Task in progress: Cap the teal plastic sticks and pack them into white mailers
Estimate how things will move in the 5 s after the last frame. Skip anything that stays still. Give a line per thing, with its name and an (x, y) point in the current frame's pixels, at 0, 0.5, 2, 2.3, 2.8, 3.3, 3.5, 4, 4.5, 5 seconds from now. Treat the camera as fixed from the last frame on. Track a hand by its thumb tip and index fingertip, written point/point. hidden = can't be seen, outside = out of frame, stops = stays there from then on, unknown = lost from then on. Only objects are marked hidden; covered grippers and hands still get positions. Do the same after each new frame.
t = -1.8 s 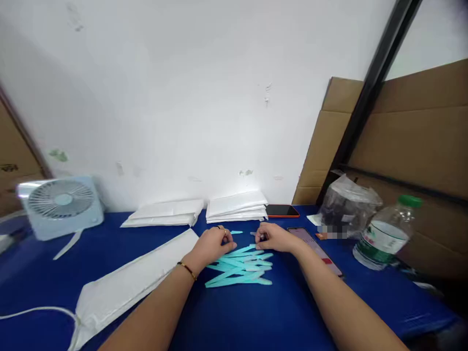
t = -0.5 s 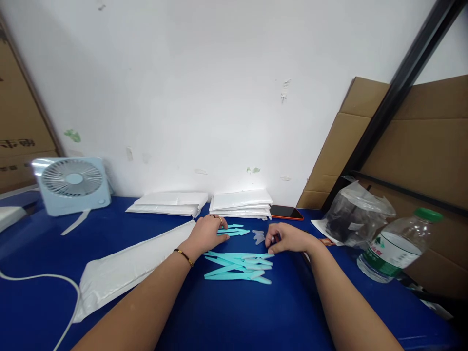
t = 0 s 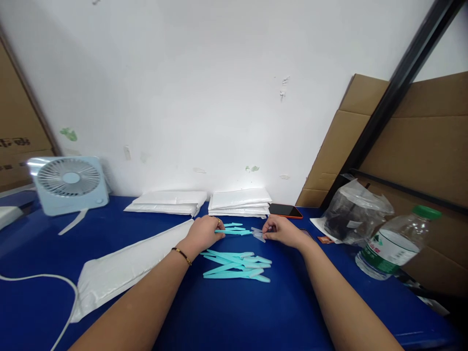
left hand: (225, 236)/(223, 232) (235, 250)/(233, 251) (227, 241)/(225, 241) (239, 269)/(232, 260) (230, 248)/(224, 247) (235, 261)/(230, 259) (225, 246)/(222, 241) (242, 273)/(237, 268) (234, 267)/(232, 253) (234, 253)/(230, 240)
right hand: (263, 238)/(265, 236) (251, 250)/(252, 248) (258, 240)/(261, 239) (255, 263)/(255, 256) (255, 249)/(259, 247) (262, 265)/(262, 259) (264, 244)/(265, 240) (260, 277)/(258, 270) (261, 243)/(263, 242) (260, 243)/(263, 241)

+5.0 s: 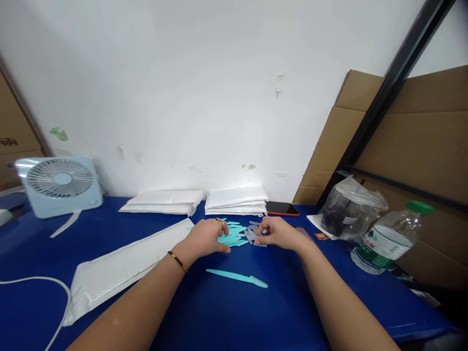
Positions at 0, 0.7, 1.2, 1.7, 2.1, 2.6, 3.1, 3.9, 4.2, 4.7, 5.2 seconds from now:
teal plastic stick: (238, 277) (233, 239) (234, 226) (234, 228) (232, 279) stops
teal plastic stick: hidden hidden hidden hidden hidden hidden hidden (223, 238) (227, 245) (224, 247) (222, 243)
translucent plastic cap: (259, 283) (253, 237) (258, 217) (252, 223) (254, 286) stops
translucent plastic cap: hidden hidden hidden hidden hidden (255, 223) (255, 217) (251, 229) (249, 238) (257, 235) hidden
left hand: (230, 251)/(227, 239) (232, 241)/(229, 244) (234, 224)/(232, 229) (235, 227)/(233, 231) (229, 234)/(221, 219) (231, 246)/(240, 246) (232, 246)/(234, 245) (231, 237)/(230, 236) (235, 245)/(235, 244) (233, 244)/(232, 246) (228, 241)/(228, 243)
right hand: (257, 241)/(260, 239) (258, 237)/(258, 241) (261, 215)/(260, 217) (256, 220)/(254, 224) (255, 254)/(254, 254) (259, 224)/(257, 225) (260, 219)/(260, 219) (257, 226)/(255, 226) (251, 236)/(248, 236) (262, 241)/(259, 240) (263, 240)/(260, 238)

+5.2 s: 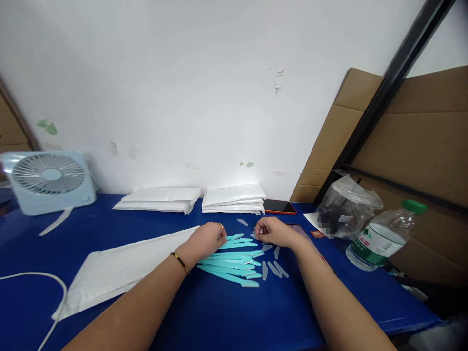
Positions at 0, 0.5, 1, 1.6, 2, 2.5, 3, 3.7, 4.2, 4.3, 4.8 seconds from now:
teal plastic stick: (219, 241) (211, 230) hidden hidden hidden hidden hidden hidden hidden hidden hidden
teal plastic stick: hidden hidden (229, 238) (229, 238) (228, 230) (232, 226) hidden hidden hidden hidden hidden
teal plastic stick: hidden hidden (232, 246) (232, 246) (232, 246) (229, 242) (230, 226) (229, 237) (231, 235) hidden hidden
translucent plastic cap: (243, 222) (243, 222) (243, 222) (243, 222) (243, 222) (243, 222) (243, 222) (243, 222) (249, 223) (255, 218) (256, 218)
left hand: (225, 239)/(225, 241) (229, 240)/(230, 234) (229, 239)/(225, 241) (232, 237)/(228, 239) (221, 229)/(224, 229) (229, 242)/(226, 244) (228, 223)/(224, 231) (229, 232)/(229, 220) (232, 239)/(236, 232) (236, 252)/(236, 245) (234, 256)/(231, 253)
right hand: (260, 238)/(257, 236) (260, 235)/(260, 234) (258, 240)/(256, 237) (252, 238)/(251, 237) (267, 239)/(265, 235) (267, 239)/(264, 237) (265, 226)/(264, 229) (248, 226)/(246, 228) (254, 225)/(250, 223) (254, 222)/(252, 221) (256, 221)/(256, 221)

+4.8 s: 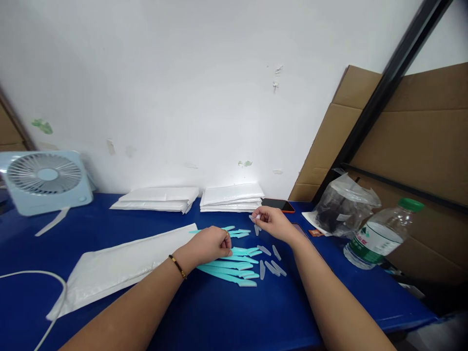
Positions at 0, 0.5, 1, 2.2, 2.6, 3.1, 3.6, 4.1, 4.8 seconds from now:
teal plastic stick: (231, 251) (229, 235) (226, 235) hidden hidden hidden hidden hidden hidden
teal plastic stick: hidden (232, 249) (232, 249) (225, 236) hidden hidden hidden hidden hidden
teal plastic stick: hidden (233, 252) (233, 252) (233, 252) (231, 249) (229, 247) (228, 245) (223, 233) hidden
teal plastic stick: hidden hidden hidden hidden (230, 257) (230, 257) (230, 257) (230, 257) (224, 241)
translucent plastic cap: (254, 217) (247, 232) hidden hidden hidden hidden hidden hidden hidden
translucent plastic cap: (264, 251) (264, 251) (264, 251) (247, 233) hidden hidden hidden hidden hidden
left hand: (232, 255)/(228, 253) (232, 239)/(228, 238) (230, 240)/(230, 233) (226, 238)/(225, 238) (228, 250)/(228, 248) (227, 248)/(225, 246) (226, 246)/(223, 245) (223, 236)/(224, 234) (223, 241)/(221, 242)
right hand: (254, 220)/(254, 220) (254, 233)/(252, 232) (255, 232)/(256, 230) (249, 241)/(247, 235) (276, 253)/(271, 248) (261, 245)/(259, 245) (259, 246)/(256, 244) (260, 224)/(254, 223) (254, 229)/(247, 228)

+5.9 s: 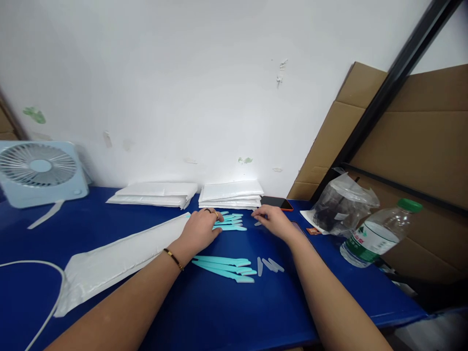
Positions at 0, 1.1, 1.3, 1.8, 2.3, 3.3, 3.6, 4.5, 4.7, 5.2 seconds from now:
teal plastic stick: (222, 259) (222, 259) (222, 259) (222, 259) (222, 259) (222, 259) (222, 259) (219, 248) (221, 247) hidden
translucent plastic cap: (260, 266) (260, 266) (260, 266) (260, 266) (260, 266) (256, 244) (242, 240) hidden hidden hidden
translucent plastic cap: (268, 264) (268, 264) (268, 264) (268, 264) (268, 264) (268, 264) (268, 264) (250, 245) (243, 244) hidden
left hand: (221, 228)/(222, 223) (224, 236)/(222, 240) (224, 235)/(221, 239) (225, 234)/(222, 238) (227, 236)/(227, 237) (227, 243)/(223, 241) (226, 244)/(223, 241) (226, 249)/(224, 246) (226, 248)/(224, 245) (233, 263)/(230, 257)
right hand: (258, 218)/(251, 218) (257, 234)/(256, 234) (252, 236)/(249, 232) (249, 234)/(246, 236) (245, 238)/(244, 236) (258, 248)/(253, 242) (245, 245)/(246, 242) (253, 248)/(255, 244) (246, 247)/(249, 245) (277, 264)/(267, 262)

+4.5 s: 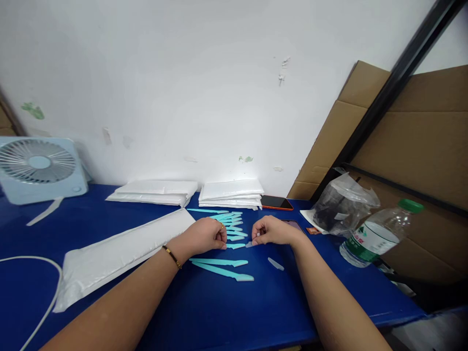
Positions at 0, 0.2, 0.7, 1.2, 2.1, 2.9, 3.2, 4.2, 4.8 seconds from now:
teal plastic stick: (223, 272) (223, 272) (223, 272) (223, 272) (223, 272) (223, 272) (223, 272) (230, 278) (226, 258)
teal plastic stick: (220, 261) (220, 261) (221, 261) (218, 248) (219, 248) (219, 246) (220, 242) (229, 258) (226, 253)
translucent plastic cap: (245, 278) (245, 278) (245, 278) (245, 278) (245, 278) (245, 278) (245, 278) (244, 290) hidden
translucent plastic cap: (276, 264) (276, 264) (276, 264) (259, 246) (244, 238) (238, 243) hidden hidden hidden
left hand: (226, 247)/(224, 245) (226, 247)/(224, 244) (232, 262)/(230, 255) (228, 250)/(225, 247) (227, 251)/(227, 249) (226, 246)/(228, 245) (232, 234)/(223, 214) (219, 284)/(231, 249) (227, 268)/(229, 254)
right hand: (253, 247)/(255, 243) (246, 246)/(249, 244) (277, 263)/(267, 261) (265, 260)/(255, 247) (243, 243)/(245, 244) (237, 249)/(240, 245) (240, 247)/(236, 226) (238, 277)/(230, 246) (242, 272)/(236, 253)

